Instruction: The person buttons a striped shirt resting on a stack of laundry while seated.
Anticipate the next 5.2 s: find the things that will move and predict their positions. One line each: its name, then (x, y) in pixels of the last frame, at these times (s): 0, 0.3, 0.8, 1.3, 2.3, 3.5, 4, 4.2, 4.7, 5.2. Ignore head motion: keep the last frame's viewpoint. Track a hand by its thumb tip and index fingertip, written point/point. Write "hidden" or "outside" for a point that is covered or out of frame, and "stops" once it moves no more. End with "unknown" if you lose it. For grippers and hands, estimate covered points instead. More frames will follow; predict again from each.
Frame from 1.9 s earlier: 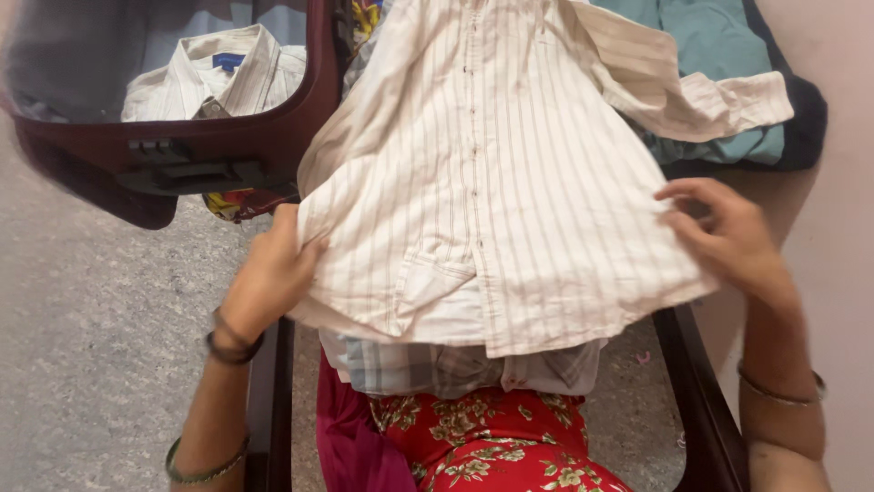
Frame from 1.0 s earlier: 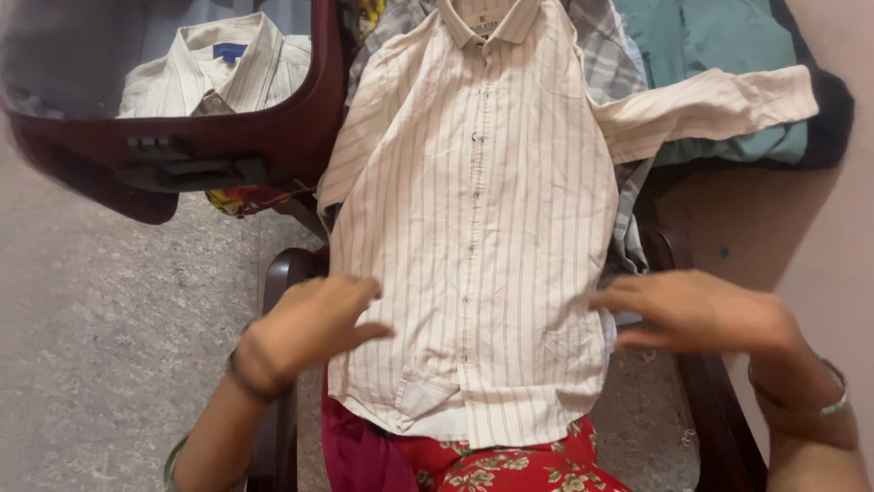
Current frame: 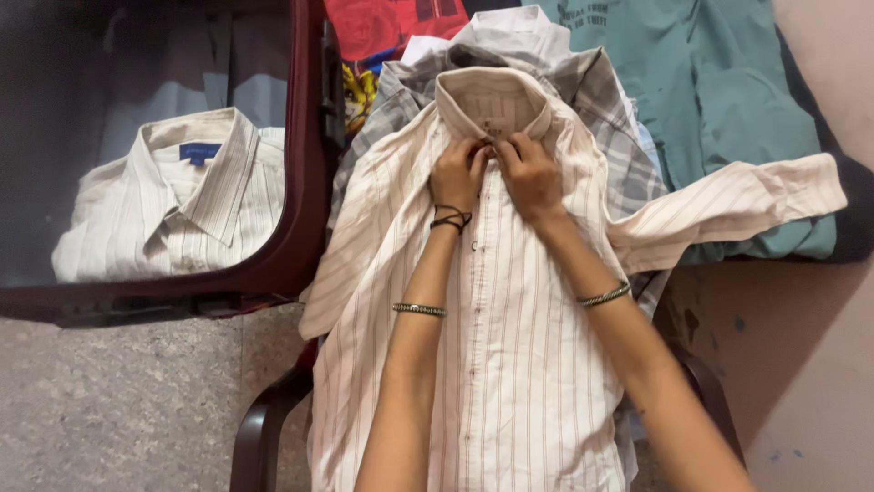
left hand: (486, 148)/(480, 143) (484, 153)/(478, 153) (477, 151)/(475, 150) (478, 161)/(476, 157) (485, 166)/(485, 152) stops

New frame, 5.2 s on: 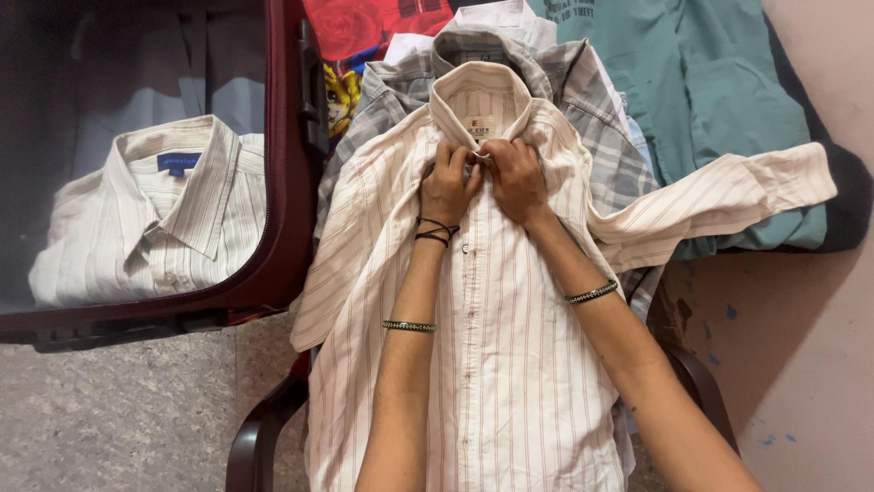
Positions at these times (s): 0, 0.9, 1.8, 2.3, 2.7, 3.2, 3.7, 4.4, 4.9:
cream striped long-sleeve shirt: (468, 318) (469, 318) (468, 317) (468, 313) (467, 301) (466, 302) (466, 300) (464, 308) (463, 309)
left hand: (479, 166)/(470, 157) (478, 163)/(471, 156) (466, 156)/(467, 141) (458, 167)/(457, 137) (437, 176)/(439, 154) (454, 183)/(454, 174) (468, 180)/(461, 178) (458, 183)/(455, 179) (456, 182)/(453, 177)
right hand: (486, 160)/(486, 149) (491, 160)/(490, 149) (489, 157)/(489, 147) (467, 163)/(478, 141) (453, 180)/(471, 148) (487, 166)/(499, 166) (477, 176)/(482, 171) (466, 178)/(475, 177) (472, 184)/(470, 178)

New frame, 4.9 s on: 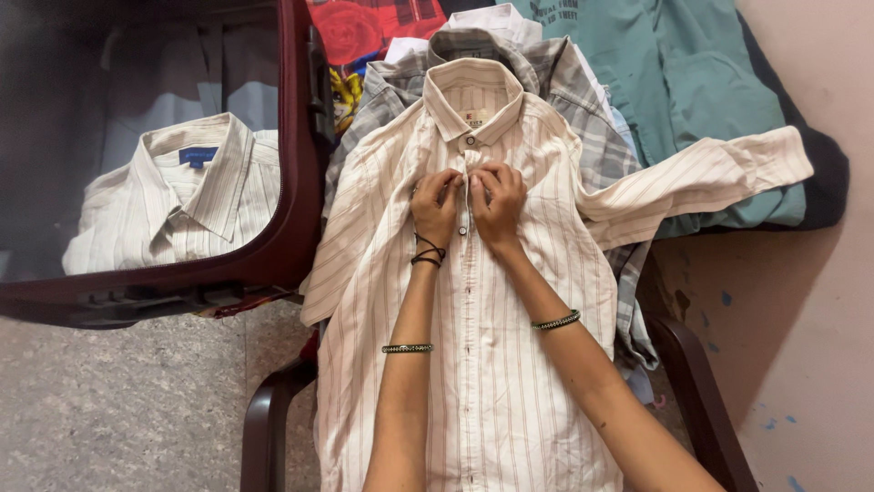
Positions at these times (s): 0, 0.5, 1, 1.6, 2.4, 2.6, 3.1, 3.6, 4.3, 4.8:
cream striped long-sleeve shirt: (467, 299) (469, 299) (469, 296) (469, 294) (467, 291) (469, 289) (465, 267) (469, 275) stops
left hand: (459, 179)/(456, 174) (460, 180)/(456, 176) (453, 178)/(452, 178) (450, 178)/(445, 177) (453, 174)/(444, 169) (457, 182)/(451, 176) (455, 246)/(450, 223) (465, 216)/(458, 209) (462, 213)/(461, 208) (460, 204)/(456, 207)
right hand: (473, 180)/(471, 175) (466, 189)/(469, 181) (464, 190)/(466, 177) (466, 182)/(466, 176) (463, 174)/(470, 170) (456, 173)/(462, 168) (460, 222)/(478, 195) (474, 213)/(478, 209) (482, 214)/(475, 209) (472, 225)/(469, 215)

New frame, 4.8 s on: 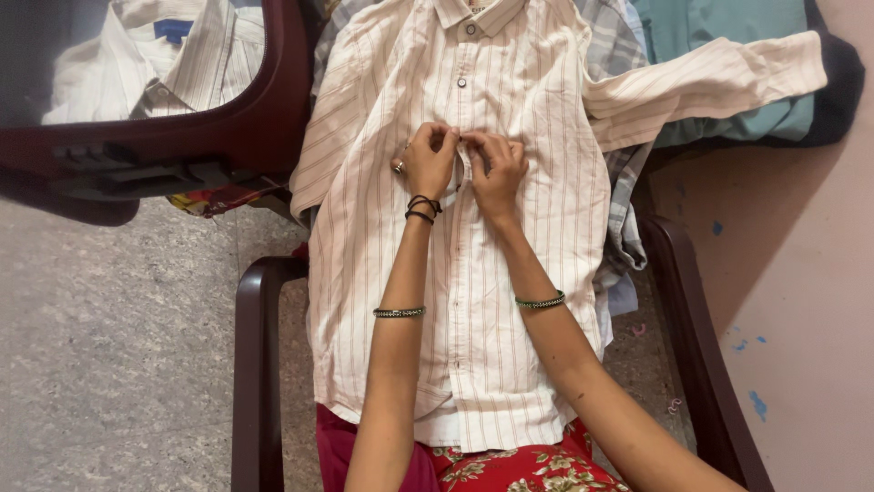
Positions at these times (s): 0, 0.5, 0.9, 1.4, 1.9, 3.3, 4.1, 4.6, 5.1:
left hand: (455, 126)/(451, 131) (446, 127)/(442, 132) (446, 129)/(442, 129) (428, 178)/(428, 159) (459, 189)/(455, 184) (453, 194)/(453, 188) (453, 190)/(447, 190) (449, 192)/(444, 192) (448, 192)/(434, 195)
right hand: (467, 147)/(465, 137) (463, 154)/(462, 139) (461, 157)/(463, 128) (448, 186)/(466, 155) (474, 187)/(475, 176) (462, 194)/(463, 186) (460, 200)/(464, 183) (455, 201)/(457, 189) (456, 202)/(460, 192)

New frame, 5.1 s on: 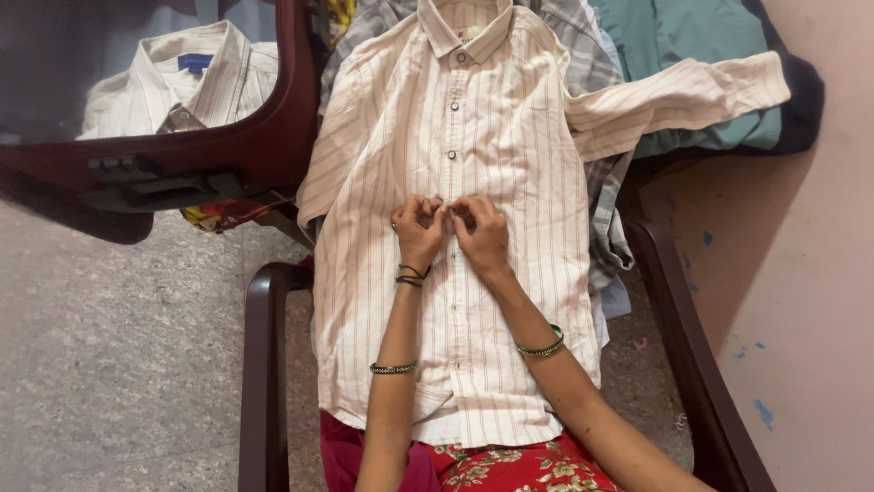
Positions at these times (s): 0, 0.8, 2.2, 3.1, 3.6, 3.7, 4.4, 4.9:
cream striped long-sleeve shirt: (453, 220) (455, 222) (459, 192) stops
left hand: (445, 208)/(432, 210) (445, 209)/(430, 212) (462, 246)/(455, 239) (456, 234)/(452, 231) (456, 229)/(455, 226) (455, 227)/(454, 226) (449, 231)/(445, 226) (466, 270)/(455, 271)
right hand: (453, 217)/(456, 207) (455, 211)/(459, 209) (481, 231)/(477, 229) (475, 236)/(468, 232) (471, 239)/(467, 229) (472, 239)/(465, 230) (462, 239)/(462, 226) (463, 234)/(470, 226)

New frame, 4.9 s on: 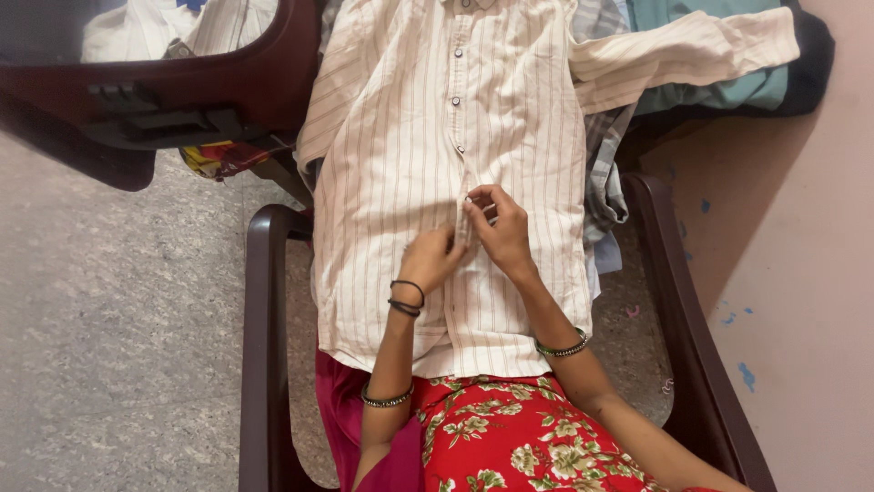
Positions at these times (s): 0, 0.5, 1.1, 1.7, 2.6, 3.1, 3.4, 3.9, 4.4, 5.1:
left hand: (467, 241)/(456, 243) (479, 279)/(481, 263) (465, 252)/(458, 247) (465, 258)/(462, 255) (454, 251)/(449, 252) (471, 271)/(458, 265) (485, 314)/(479, 289) (483, 348)/(491, 309) (462, 292)/(452, 284) (461, 296)/(459, 297)
right hand: (465, 204)/(472, 196) (480, 252)/(485, 237) (476, 260)/(485, 259) (476, 256)/(476, 245) (466, 261)/(468, 260) (474, 251)/(473, 255) (470, 266)/(478, 259) (493, 292)/(487, 277) (492, 276)/(487, 270) (502, 282)/(496, 262)

